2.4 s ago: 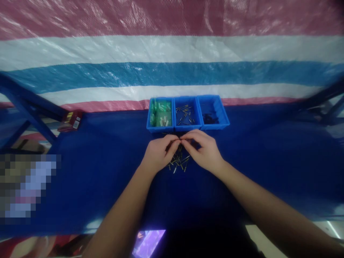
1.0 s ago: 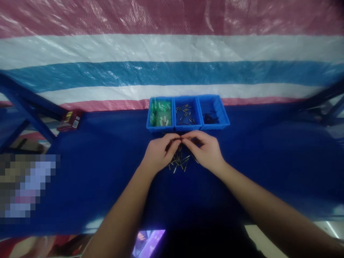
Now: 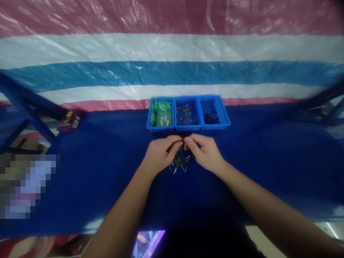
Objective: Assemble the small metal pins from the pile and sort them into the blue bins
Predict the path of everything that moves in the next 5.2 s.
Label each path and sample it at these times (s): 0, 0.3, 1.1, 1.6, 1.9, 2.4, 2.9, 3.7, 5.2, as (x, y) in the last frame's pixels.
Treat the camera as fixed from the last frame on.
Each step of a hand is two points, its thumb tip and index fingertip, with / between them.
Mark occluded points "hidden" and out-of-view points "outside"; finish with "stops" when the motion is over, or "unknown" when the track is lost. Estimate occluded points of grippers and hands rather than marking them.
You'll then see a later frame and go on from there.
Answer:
left hand: (180, 144)/(181, 140) (179, 141)/(178, 142) (180, 143)/(177, 147) (179, 144)/(176, 148) (179, 144)/(180, 142) (180, 146)/(180, 140) (179, 143)/(177, 146) (178, 144)/(179, 145) (179, 144)/(180, 141)
right hand: (186, 139)/(186, 150) (182, 143)/(181, 145) (183, 144)/(182, 151) (183, 144)/(183, 153) (184, 141)/(185, 154) (184, 140)/(186, 156) (182, 144)/(181, 142) (201, 122)/(198, 134) (189, 138)/(191, 135)

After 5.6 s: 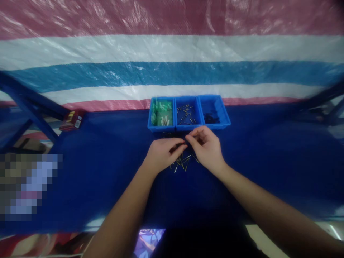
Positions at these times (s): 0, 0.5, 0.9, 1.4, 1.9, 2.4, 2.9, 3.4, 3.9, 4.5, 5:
left hand: (185, 147)/(184, 143) (182, 144)/(182, 142) (180, 142)/(180, 140) (180, 142)/(179, 140) (180, 142)/(180, 140) (180, 143)/(180, 141) (188, 152)/(185, 145) (183, 145)/(183, 142) (182, 144)/(183, 141) stops
right hand: (187, 137)/(192, 136) (185, 139)/(186, 138) (188, 149)/(183, 147) (190, 147)/(183, 146) (189, 147)/(182, 144) (190, 142)/(184, 138) (188, 137)/(192, 134) (184, 139)/(186, 136) (184, 140)/(183, 138) (186, 140)/(183, 138) (186, 138)/(184, 136)

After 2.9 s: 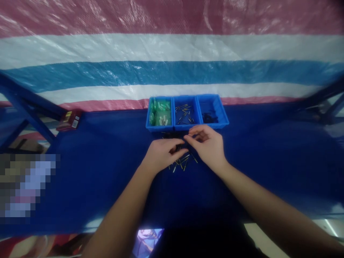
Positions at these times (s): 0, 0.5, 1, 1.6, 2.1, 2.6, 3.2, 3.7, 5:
small metal pin: (185, 143) (182, 140) (182, 140) (183, 140) (181, 138) stops
left hand: (187, 151)/(183, 144) (181, 145)/(182, 142) (181, 144)/(181, 141) (180, 143)/(180, 141) (179, 142)/(180, 139) (179, 142)/(179, 137) (177, 142)/(178, 138) (177, 142)/(178, 137) (176, 142)/(177, 140)
right hand: (186, 137)/(191, 134) (183, 139)/(184, 136) (183, 139)/(181, 137) (184, 139)/(181, 137) (185, 138)/(182, 136) (184, 139)/(181, 138) stops

